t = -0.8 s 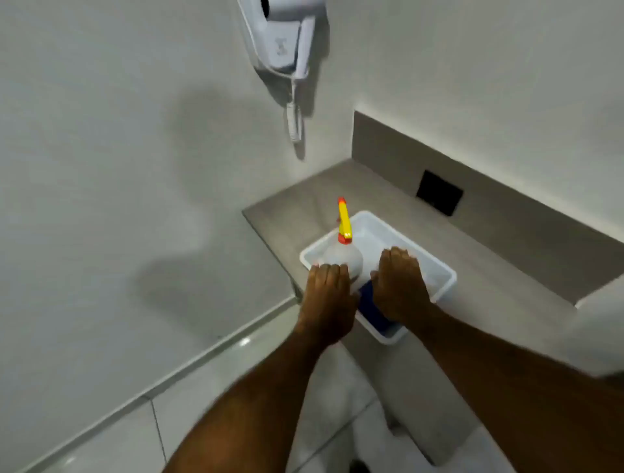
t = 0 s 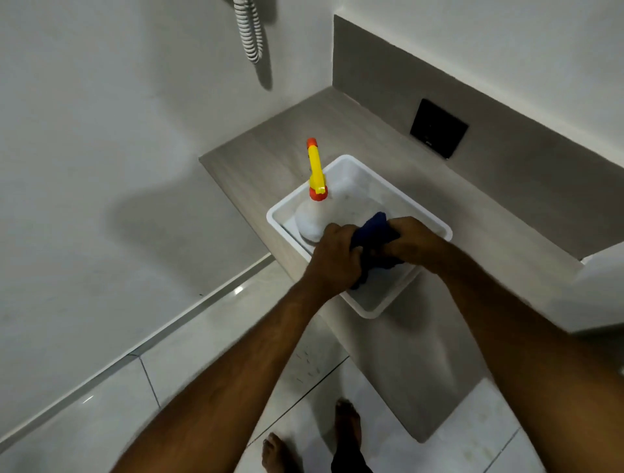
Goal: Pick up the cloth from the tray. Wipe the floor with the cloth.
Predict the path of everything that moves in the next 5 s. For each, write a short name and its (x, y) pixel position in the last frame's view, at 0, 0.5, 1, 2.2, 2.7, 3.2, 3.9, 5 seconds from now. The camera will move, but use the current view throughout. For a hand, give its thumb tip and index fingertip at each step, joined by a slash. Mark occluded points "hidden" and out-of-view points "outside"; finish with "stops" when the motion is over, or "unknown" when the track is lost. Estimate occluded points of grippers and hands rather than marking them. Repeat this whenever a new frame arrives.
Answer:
blue cloth: (372, 246) (236, 333) (303, 364) (281, 333) (276, 353) (276, 349) (301, 378) (269, 388)
left hand: (360, 246)/(361, 236) (216, 315)/(219, 300) (262, 397)/(245, 375) (265, 401)/(247, 371) (265, 399)/(246, 370) (266, 399)/(247, 370) (265, 399)/(245, 370) (242, 385)/(235, 389)
right hand: (370, 247)/(374, 234) (237, 331)/(239, 311) (305, 364)/(307, 355) (285, 348)/(279, 330) (284, 369)/(273, 354) (282, 363)/(273, 347) (315, 388)/(297, 377) (278, 398)/(273, 380)

